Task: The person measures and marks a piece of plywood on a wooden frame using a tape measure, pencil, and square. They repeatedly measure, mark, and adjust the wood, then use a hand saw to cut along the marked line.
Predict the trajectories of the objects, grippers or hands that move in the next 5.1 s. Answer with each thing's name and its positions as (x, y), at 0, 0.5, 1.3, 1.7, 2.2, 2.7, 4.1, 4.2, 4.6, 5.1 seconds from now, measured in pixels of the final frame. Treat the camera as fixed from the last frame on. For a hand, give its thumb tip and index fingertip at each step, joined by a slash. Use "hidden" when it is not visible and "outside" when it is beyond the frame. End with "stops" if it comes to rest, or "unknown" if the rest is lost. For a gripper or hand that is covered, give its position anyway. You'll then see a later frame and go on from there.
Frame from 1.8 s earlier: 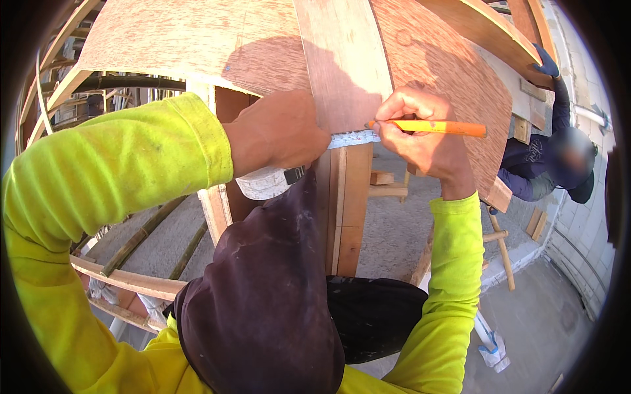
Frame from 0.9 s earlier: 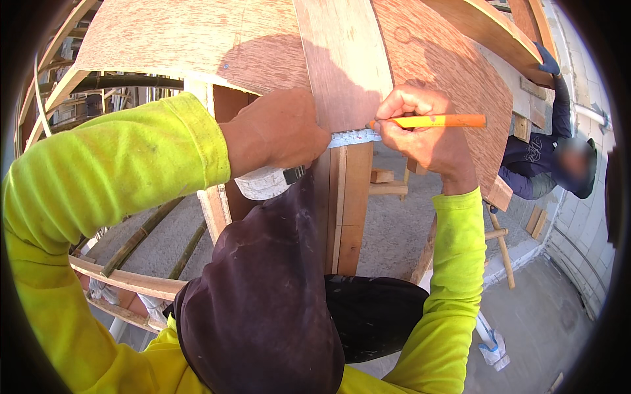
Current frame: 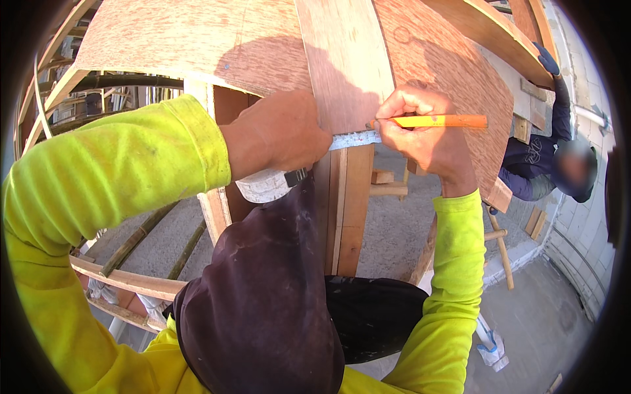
white and orange tape measure: (267, 184) (267, 184) (256, 195) (251, 163) (244, 161) (235, 71) (252, 84) stops
orange carpenter pencil: (431, 121) (432, 124) (481, 235) (414, 142) (450, 195) (414, 74) (388, 10) stops
narrow plywood strip: (344, 59) (344, 59) (344, 59) (344, 16) (341, 69) stops
left hand: (304, 152)/(297, 154) (306, 153)/(298, 153) (333, 157)/(316, 178) (303, 112)/(296, 133) (307, 119)/(298, 141) (284, 33)/(265, 45) (290, 39)/(272, 45) stops
right hand: (380, 127)/(385, 127) (379, 128)/(385, 128) (473, 189)/(466, 178) (396, 119)/(404, 100) (434, 168)/(440, 157) (393, 44)/(400, 34) (341, 23)/(342, 21) stops

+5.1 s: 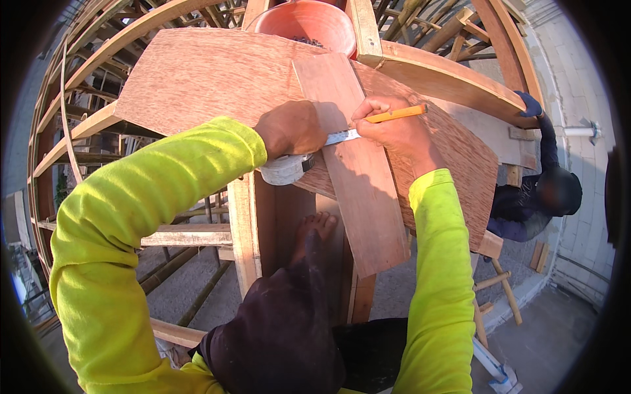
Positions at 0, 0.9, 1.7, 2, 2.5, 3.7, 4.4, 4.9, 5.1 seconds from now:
white and orange tape measure: (284, 168) (272, 149) (389, 222) (411, 198) (427, 183) (439, 192) stops
orange carpenter pencil: (393, 114) (424, 184) (416, 244) (425, 231) (439, 201) hidden outside (365, 361) (352, 345)
steel try square with red handle: hidden hidden hidden hidden hidden (298, 375) outside (333, 305) (327, 291)
left hand: (321, 138)/(306, 140) (314, 110)/(302, 124) (386, 187)/(405, 196) (359, 181)/(370, 154) (286, 183)/(290, 157) (293, 74)/(300, 47) outside (319, 278)/(339, 281) (326, 283)/(349, 289)
right hand: (358, 127)/(359, 125) (396, 149)/(394, 142) (374, 247)/(412, 188) (397, 213)/(427, 183) (433, 191)/(451, 171) (289, 389)/(294, 390) outside (341, 354)/(364, 339) (332, 332)/(354, 325)

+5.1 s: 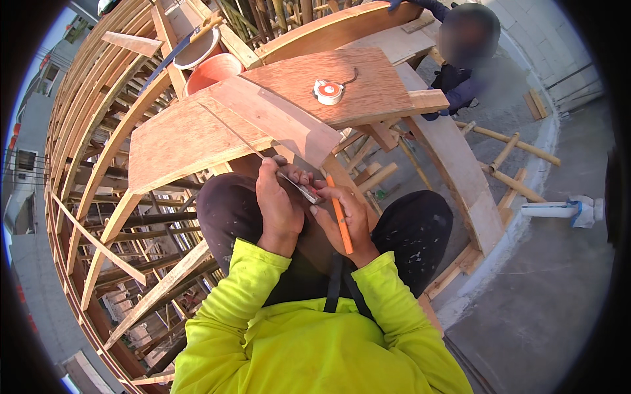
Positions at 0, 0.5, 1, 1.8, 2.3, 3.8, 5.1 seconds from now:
orange carpenter pencil: (339, 214) (421, 192) (362, 186) (348, 205) (349, 210) (378, 191) (295, 109)
steel try square with red handle: (271, 165) (346, 120) (321, 132) (306, 153) (301, 152) (309, 154) (305, 147)
left hand: (262, 156)/(284, 157) (312, 160)/(314, 165) (224, 88)/(230, 82) (270, 134)/(262, 119) (265, 128)/(256, 119) (267, 128)/(259, 117) (271, 129)/(263, 119)
right hand: (315, 210)/(321, 190) (400, 159)/(399, 150) (342, 171)/(340, 169) (328, 188)/(327, 188) (330, 195)/(329, 190) (369, 181)/(362, 175) (281, 114)/(279, 113)

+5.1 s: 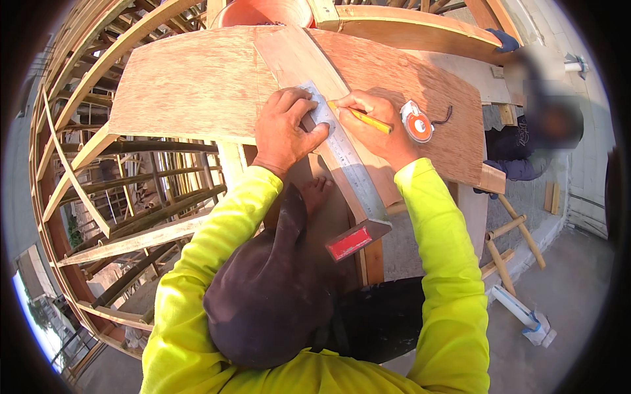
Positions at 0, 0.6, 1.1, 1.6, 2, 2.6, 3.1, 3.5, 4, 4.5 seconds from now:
orange carpenter pencil: (363, 118) (366, 99) (416, 206) (418, 212) (376, 125) (440, 214) (377, 250) (373, 243) (408, 225) (414, 253)
narrow plywood strip: (320, 94) (320, 94) (320, 94) (320, 94) (320, 94) (320, 94) (320, 94) (320, 94) (320, 105) (330, 112)
steel try square with red handle: (352, 172) (351, 169) (355, 170) (352, 168) (351, 166) (353, 168) (357, 168) (353, 159) (384, 121) (423, 158)
left hand: (318, 124)/(312, 106) (319, 121)/(314, 103) (315, 117)/(311, 100) (314, 114)/(311, 99) (316, 116)/(312, 102) (318, 117)/(315, 102) (315, 114)/(311, 98) (305, 102)/(297, 82) (285, 79)/(273, 53) (302, 98)/(283, 65)
right hand: (342, 115)/(339, 111) (339, 100)/(341, 103) (397, 208)/(397, 205) (396, 206)/(397, 202) (351, 124)/(349, 121) (422, 193)/(413, 195) (370, 228)/(365, 240) (362, 221)/(360, 233) (395, 205)/(386, 208) (418, 225)/(411, 236)

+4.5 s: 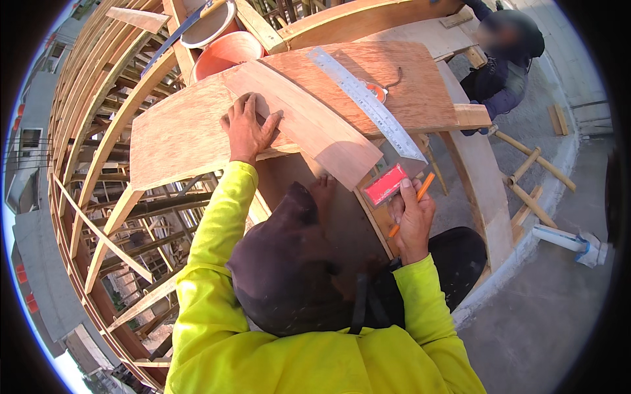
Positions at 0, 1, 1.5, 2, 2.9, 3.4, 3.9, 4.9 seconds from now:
orange carpenter pencil: (412, 204) (310, 160) (304, 160) (303, 158) (303, 169) stops
steel try square with red handle: (383, 118) (280, 111) stops
left hand: (278, 115)/(254, 96) (250, 99)/(233, 85) (258, 102)/(238, 84) (257, 102)/(239, 83) (258, 104)/(240, 86) (255, 105)/(239, 87) (257, 107)/(262, 86) (268, 109)/(252, 84)
right hand: (405, 178)/(403, 189) (290, 151)/(287, 153) (288, 150)/(284, 150) (289, 146)/(284, 151) (292, 149)/(286, 151) stops

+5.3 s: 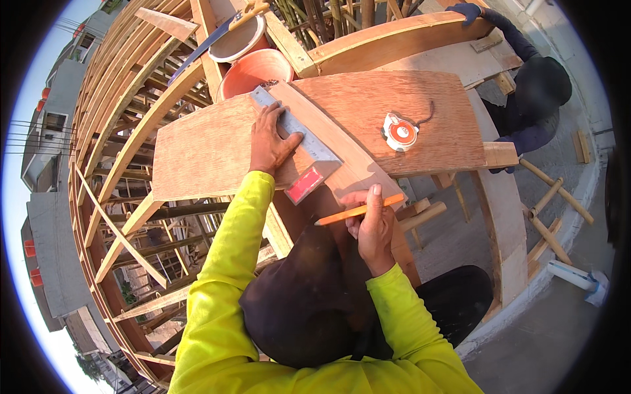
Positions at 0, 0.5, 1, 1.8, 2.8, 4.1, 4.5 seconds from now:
orange carpenter pencil: (360, 210) (338, 131) (326, 120) (300, 92) (339, 158) (398, 130) (283, 75)
steel try square with red handle: (310, 139) (311, 138) (312, 137) (310, 137) (310, 134) (411, 103) (292, 44)
left hand: (299, 135)/(285, 109) (304, 136)/(286, 110) (305, 135)/(286, 109) (307, 137)/(269, 99) (303, 134)/(268, 99) (299, 127)/(275, 106) (301, 127)/(281, 106)
right hand: (366, 188)/(343, 199) (323, 130)/(322, 126) (311, 121)/(311, 119) (285, 98)/(288, 95) (337, 171)/(330, 151) (395, 140)/(396, 117) (291, 82)/(280, 60)

